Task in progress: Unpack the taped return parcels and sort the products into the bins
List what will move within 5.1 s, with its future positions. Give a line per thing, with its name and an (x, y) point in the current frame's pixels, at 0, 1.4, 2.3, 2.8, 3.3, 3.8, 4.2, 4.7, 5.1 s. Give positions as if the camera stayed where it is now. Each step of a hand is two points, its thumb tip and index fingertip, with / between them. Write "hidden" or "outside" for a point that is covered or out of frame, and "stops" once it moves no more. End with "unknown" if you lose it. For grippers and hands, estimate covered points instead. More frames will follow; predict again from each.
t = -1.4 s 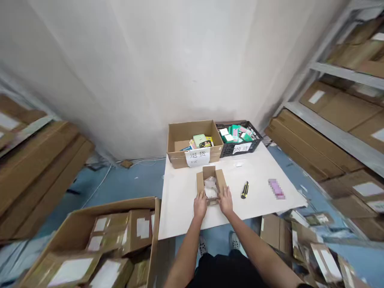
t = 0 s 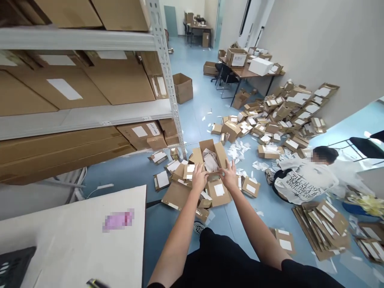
left hand: (206, 176)/(210, 174) outside outside unknown
right hand: (220, 174)/(219, 170) outside outside unknown

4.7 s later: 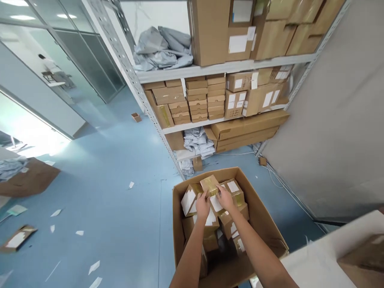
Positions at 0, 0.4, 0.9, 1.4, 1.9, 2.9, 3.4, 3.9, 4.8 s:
small taped cardboard parcel with white label: (211, 190) (236, 194) outside outside outside outside outside outside outside
left hand: (208, 197)/(207, 189) (228, 205)/(230, 194) outside outside outside outside outside outside outside
right hand: (218, 193)/(215, 184) (245, 212)/(243, 200) outside outside outside outside outside outside outside

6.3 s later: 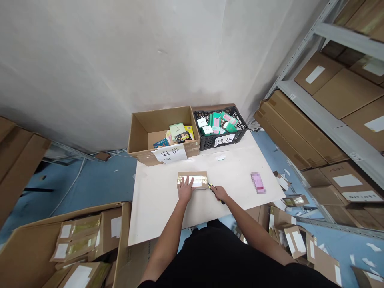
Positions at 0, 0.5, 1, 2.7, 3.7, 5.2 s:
small taped cardboard parcel with white label: (193, 180) (197, 181) (194, 187) (207, 187) (183, 187) (185, 185)
black and yellow utility knife: (216, 192) (211, 182) (211, 185) (220, 180) (196, 187) (178, 182)
left hand: (194, 187)/(193, 179) (189, 185)/(187, 178) (188, 195)/(194, 182) (208, 199)/(206, 190) (183, 212)/(180, 200) (183, 191)/(175, 180)
right hand: (210, 186)/(214, 193) (204, 181)/(209, 183) (204, 188)/(212, 186) (216, 176)/(216, 179) (192, 182)/(192, 185) (178, 190)/(180, 180)

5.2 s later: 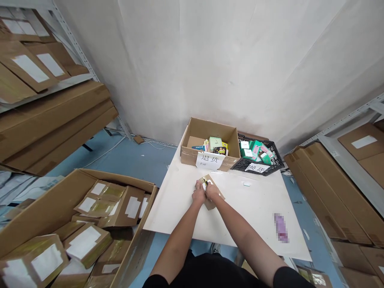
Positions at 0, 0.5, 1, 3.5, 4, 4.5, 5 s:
small taped cardboard parcel with white label: (211, 192) (210, 191) (210, 190) (213, 198) (214, 197) (214, 196) (217, 197)
black and yellow utility knife: (205, 186) (221, 203) (234, 223) (231, 207) (239, 213) (235, 216) (242, 226)
left hand: (207, 197)/(202, 183) (207, 197)/(201, 182) (206, 197)/(203, 179) (210, 203)/(215, 193) (212, 204)/(215, 194) (214, 203)/(216, 192) (212, 196)/(214, 187)
right hand: (204, 194)/(207, 185) (219, 210)/(219, 206) (231, 219)/(233, 223) (222, 205)/(229, 204) (234, 202)/(236, 211) (230, 204)/(231, 214) (239, 219)/(240, 222)

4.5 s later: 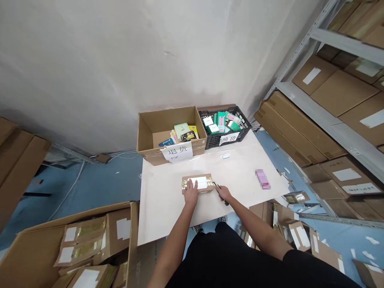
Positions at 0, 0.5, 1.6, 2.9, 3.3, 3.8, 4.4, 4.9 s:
small taped cardboard parcel with white label: (197, 184) (200, 183) (215, 184) hidden (217, 185) (218, 187) (214, 174) (213, 173)
black and yellow utility knife: (220, 193) (230, 197) (243, 178) stops
green product carton: hidden hidden hidden hidden hidden (266, 183) (266, 183) (248, 173)
left hand: (198, 190)/(197, 180) (195, 185)/(194, 175) (212, 182)/(204, 184) unknown
right hand: (214, 184)/(217, 192) (226, 192)/(228, 194) (219, 179)/(219, 168) unknown

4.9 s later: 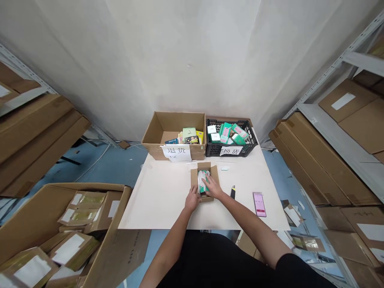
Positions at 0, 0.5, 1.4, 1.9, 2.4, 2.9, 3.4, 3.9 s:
small taped cardboard parcel with white label: (204, 182) (204, 184) (197, 182) (179, 182) (173, 184) stops
green product carton: (203, 183) (206, 179) (205, 186) (214, 182) (211, 184) stops
pale green bottle with silver cap: hidden hidden hidden hidden hidden (209, 181) (208, 181) (220, 163)
left hand: (201, 201)/(201, 200) (201, 202)/(201, 201) (194, 198)/(195, 196) (174, 200)/(175, 199) (181, 191)/(184, 187) (208, 187)/(208, 175) (207, 188)/(207, 176) (210, 191)/(206, 171)
right hand: (208, 191)/(201, 178) (209, 176)/(207, 168) (201, 182)/(199, 173) (211, 177)/(213, 170) (208, 186)/(211, 173) (215, 180)/(215, 175) (207, 186)/(209, 181) (219, 158)/(222, 148)

